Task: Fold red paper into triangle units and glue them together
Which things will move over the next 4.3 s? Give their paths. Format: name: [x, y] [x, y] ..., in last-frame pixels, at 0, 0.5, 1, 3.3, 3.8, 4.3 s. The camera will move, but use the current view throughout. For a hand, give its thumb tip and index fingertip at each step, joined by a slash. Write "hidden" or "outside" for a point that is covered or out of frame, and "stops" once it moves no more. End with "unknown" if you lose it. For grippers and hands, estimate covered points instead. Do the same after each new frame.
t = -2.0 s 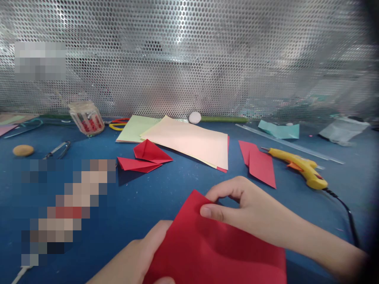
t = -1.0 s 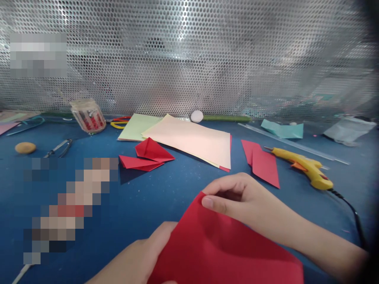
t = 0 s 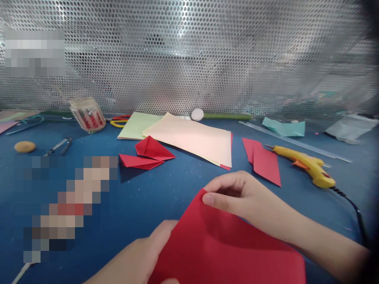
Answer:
large red paper sheet: [222, 248] [219, 234] [215, 243] stops
right hand: [196, 208]/[199, 202] [207, 175]/[212, 179] [211, 184]/[219, 193] [210, 184]/[211, 187] [212, 184]/[212, 187] [212, 182]/[217, 189]

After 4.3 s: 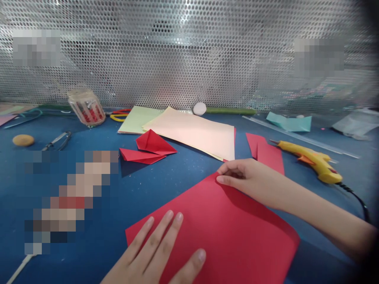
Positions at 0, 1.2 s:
right hand: [215, 177]/[220, 184] [214, 176]/[207, 176]

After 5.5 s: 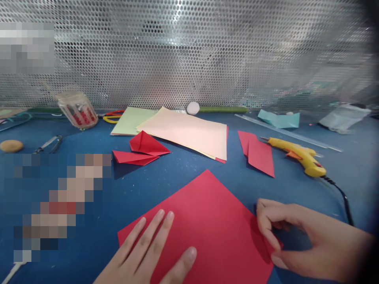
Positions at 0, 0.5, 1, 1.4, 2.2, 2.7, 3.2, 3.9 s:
large red paper sheet: [203, 233] [200, 234] [206, 233] [210, 232] [210, 233] [211, 230] [215, 228] [222, 222]
right hand: [278, 251]/[279, 248] [257, 205]/[260, 219] unknown

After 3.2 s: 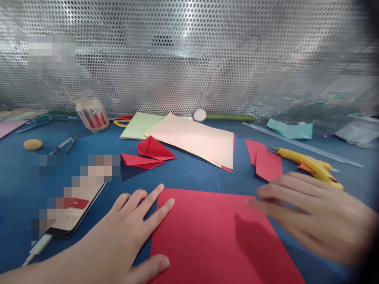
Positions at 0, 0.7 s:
large red paper sheet: [218, 238] [226, 232]
left hand: [162, 254]/[173, 204] [159, 230]/[171, 205]
right hand: [267, 211]/[246, 216] [173, 246]/[169, 232]

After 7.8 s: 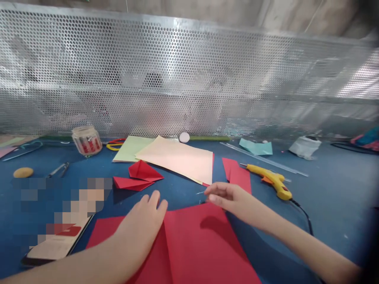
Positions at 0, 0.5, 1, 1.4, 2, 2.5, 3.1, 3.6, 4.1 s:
large red paper sheet: [172, 246] [177, 237] [175, 236] [175, 237] [177, 236] [177, 233] [179, 234] [182, 236] [183, 239]
left hand: [165, 218]/[163, 203] [149, 233]/[166, 224] [153, 228]/[171, 215] [151, 230]/[170, 213] [157, 238]/[174, 217] [161, 228]/[174, 205] [158, 244]/[175, 221] unknown
right hand: [203, 199]/[205, 198] [206, 196]/[201, 199] [210, 203]/[200, 203] [210, 204]/[200, 204] [209, 199]/[203, 202] [209, 196]/[204, 190] [211, 202]/[208, 188] [216, 210]/[209, 187] [215, 207]/[210, 186]

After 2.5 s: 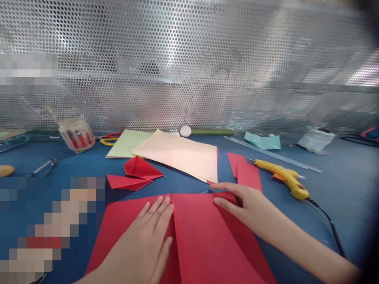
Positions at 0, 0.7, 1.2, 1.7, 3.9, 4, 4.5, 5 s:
large red paper sheet: [179, 239] [181, 240] [184, 241] [186, 245] [189, 236] [191, 236] [192, 235] [195, 236]
left hand: [161, 234]/[175, 207] [158, 253]/[177, 225] unknown
right hand: [215, 196]/[208, 189] [218, 203]/[212, 187] [223, 212]/[214, 185] [222, 209]/[214, 184] [227, 221]/[224, 220] [228, 220]/[225, 219] [236, 229]/[233, 226] [239, 228]/[234, 226]

